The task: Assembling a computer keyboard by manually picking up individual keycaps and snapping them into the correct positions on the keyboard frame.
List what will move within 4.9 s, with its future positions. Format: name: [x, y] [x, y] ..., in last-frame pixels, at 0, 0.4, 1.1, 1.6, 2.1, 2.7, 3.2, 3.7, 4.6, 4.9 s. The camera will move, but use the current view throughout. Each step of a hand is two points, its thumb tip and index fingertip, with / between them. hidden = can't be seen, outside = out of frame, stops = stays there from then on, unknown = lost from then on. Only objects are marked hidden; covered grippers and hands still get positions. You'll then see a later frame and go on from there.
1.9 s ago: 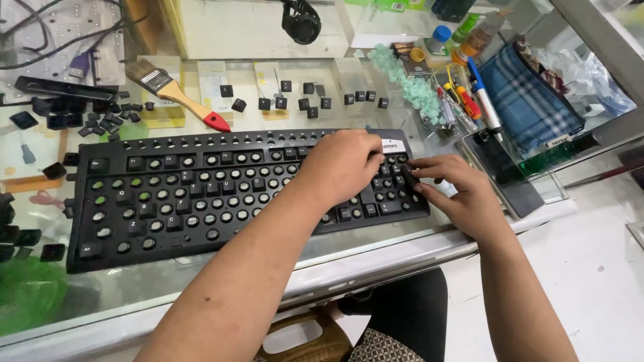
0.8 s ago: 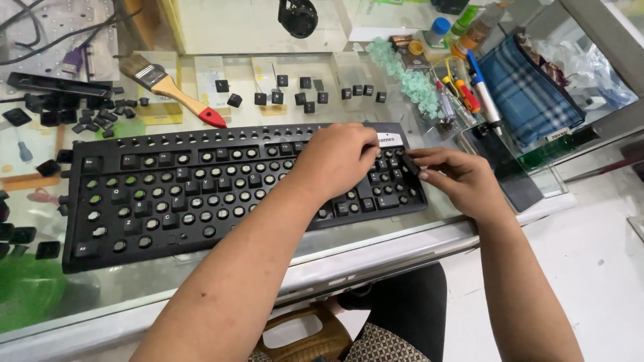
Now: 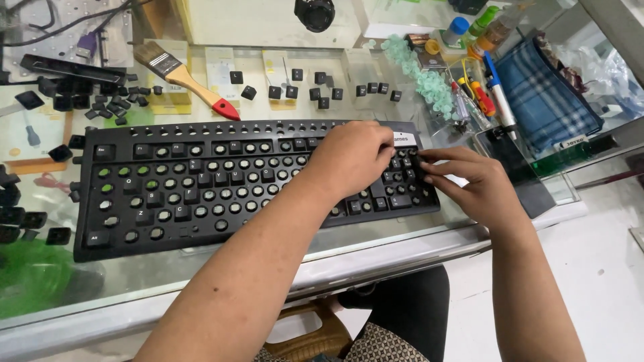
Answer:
black keycap: hidden hidden hidden hidden [236, 94] [347, 96] [390, 90] [363, 107] stops
left hand: [386, 147]/[389, 155] [392, 148]/[385, 156] [124, 66]/[140, 65] [18, 113]/[34, 107] [222, 96]/[231, 83] [332, 108]/[327, 91] [275, 91]/[280, 85] [102, 58]/[102, 49] [79, 89]/[87, 111] [247, 120]/[257, 133]
right hand: [424, 177]/[422, 168] [425, 181]/[418, 175] [363, 83]/[354, 76] [375, 88]/[366, 74] [352, 127]/[334, 110] [346, 106]/[349, 92] [390, 100]/[389, 89] [367, 114]/[363, 98] [381, 98]/[373, 86] [327, 147]/[314, 119]

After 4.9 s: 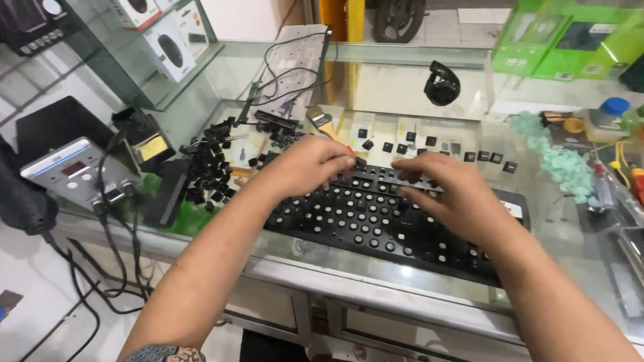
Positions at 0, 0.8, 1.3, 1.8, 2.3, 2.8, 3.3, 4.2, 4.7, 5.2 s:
black keycap: [359, 162] [402, 172] [326, 158] [301, 181] [293, 182] [293, 182] hidden hidden hidden hidden
black keycap: hidden hidden hidden hidden hidden hidden hidden [293, 137] [382, 184] [469, 142]
left hand: [348, 161]/[354, 172] [397, 186]/[400, 164] [325, 167]/[327, 155] [298, 186]/[301, 177] [290, 185]/[294, 178] [291, 187]/[294, 179] [290, 184]/[299, 178] [289, 136]/[293, 137] [372, 186]/[379, 176] [398, 158]/[402, 156]
right hand: [401, 191]/[394, 168] [407, 180]/[411, 168] [411, 194]/[393, 172] [407, 201]/[394, 176] [407, 203]/[394, 177] [407, 210]/[398, 184] [409, 212]/[400, 189] [406, 204]/[394, 184] [388, 205]/[392, 182] [470, 150]/[474, 132]

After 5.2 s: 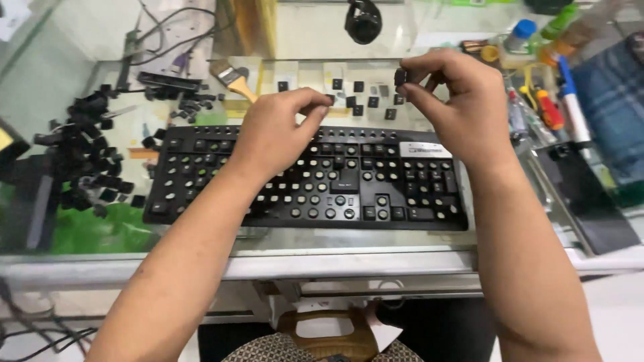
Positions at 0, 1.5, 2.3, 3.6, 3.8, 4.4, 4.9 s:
black keycap: [401, 77] [424, 193] hidden hidden hidden hidden hidden
black keycap: hidden hidden hidden [134, 125] [240, 92] [447, 71] [444, 90]
left hand: [326, 108]/[331, 105] [315, 133]/[315, 135] [155, 122]/[180, 112] [135, 133]/[142, 125] [253, 108]/[247, 90] [354, 100]/[356, 83] [105, 97]/[108, 95]
right hand: [402, 87]/[405, 65] [434, 201]/[426, 200] [427, 82]/[420, 76] [417, 103]/[407, 90] [395, 107]/[386, 94] [446, 75]/[445, 59] [443, 85]/[447, 76]

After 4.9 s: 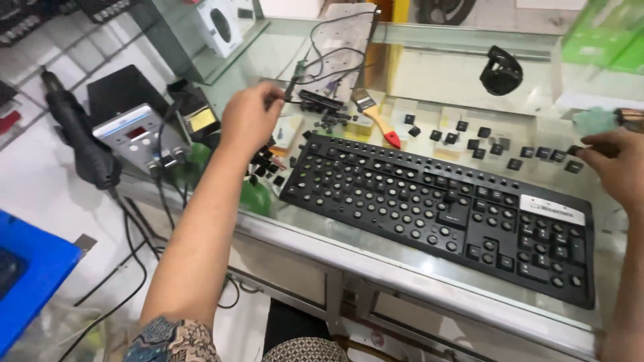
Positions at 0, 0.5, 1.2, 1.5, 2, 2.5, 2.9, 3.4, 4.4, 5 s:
black keycap: hidden [306, 129] [464, 166] [498, 161] [482, 187] [478, 228] [479, 227] [473, 219] [483, 246] [482, 246]
left hand: [282, 100]/[283, 99] [302, 136]/[309, 131] [457, 169]/[464, 170] [473, 156]/[478, 147] [433, 152]/[439, 150] [445, 166]/[450, 167] [448, 169]/[454, 171] [445, 171]/[451, 171] stops
right hand: [576, 148]/[583, 140] [596, 132]/[599, 122] [470, 175]/[465, 161] [501, 170]/[501, 154] [500, 204]/[478, 180] [490, 232]/[480, 223] [485, 239]/[486, 224] [489, 236]/[476, 215] [492, 254]/[485, 244] [492, 257]/[491, 236]

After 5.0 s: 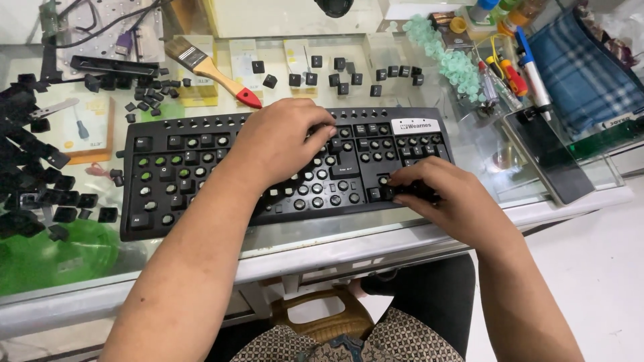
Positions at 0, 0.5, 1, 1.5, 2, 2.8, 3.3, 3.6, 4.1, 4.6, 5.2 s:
black keycap: [387, 191] [388, 193] [388, 193] [386, 193] [384, 179] [384, 183] [386, 179] [386, 179] [386, 178] [391, 192] [387, 193]
right hand: [398, 197]/[393, 179] [399, 197]/[389, 189] [397, 196]/[390, 195] [393, 194]/[388, 194] [393, 181]/[388, 178] [392, 189]/[383, 178] [385, 184]/[397, 174] [390, 186]/[389, 177] [389, 179]/[387, 173] [391, 193]/[391, 189] [389, 195]/[389, 193]

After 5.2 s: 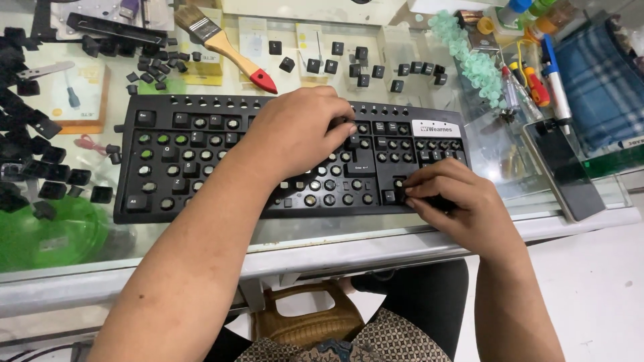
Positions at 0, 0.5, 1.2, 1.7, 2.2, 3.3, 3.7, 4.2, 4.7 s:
black keycap: hidden hidden hidden hidden [8, 36] [390, 76] [392, 98] [157, 172] [169, 200]
left hand: [346, 126]/[350, 124] [346, 127]/[347, 124] [329, 91]/[359, 61] outside/[2, 57] outside/[13, 53] [386, 80]/[394, 57] [390, 109]/[402, 96] [151, 176]/[155, 162] [169, 213]/[170, 197]
right hand: [407, 199]/[408, 197] [405, 201]/[412, 205] [408, 65]/[403, 48] [401, 70]/[396, 53] [406, 76]/[398, 62] [399, 87]/[404, 66] [392, 105]/[396, 91] [374, 172]/[347, 124] [376, 180]/[349, 124]

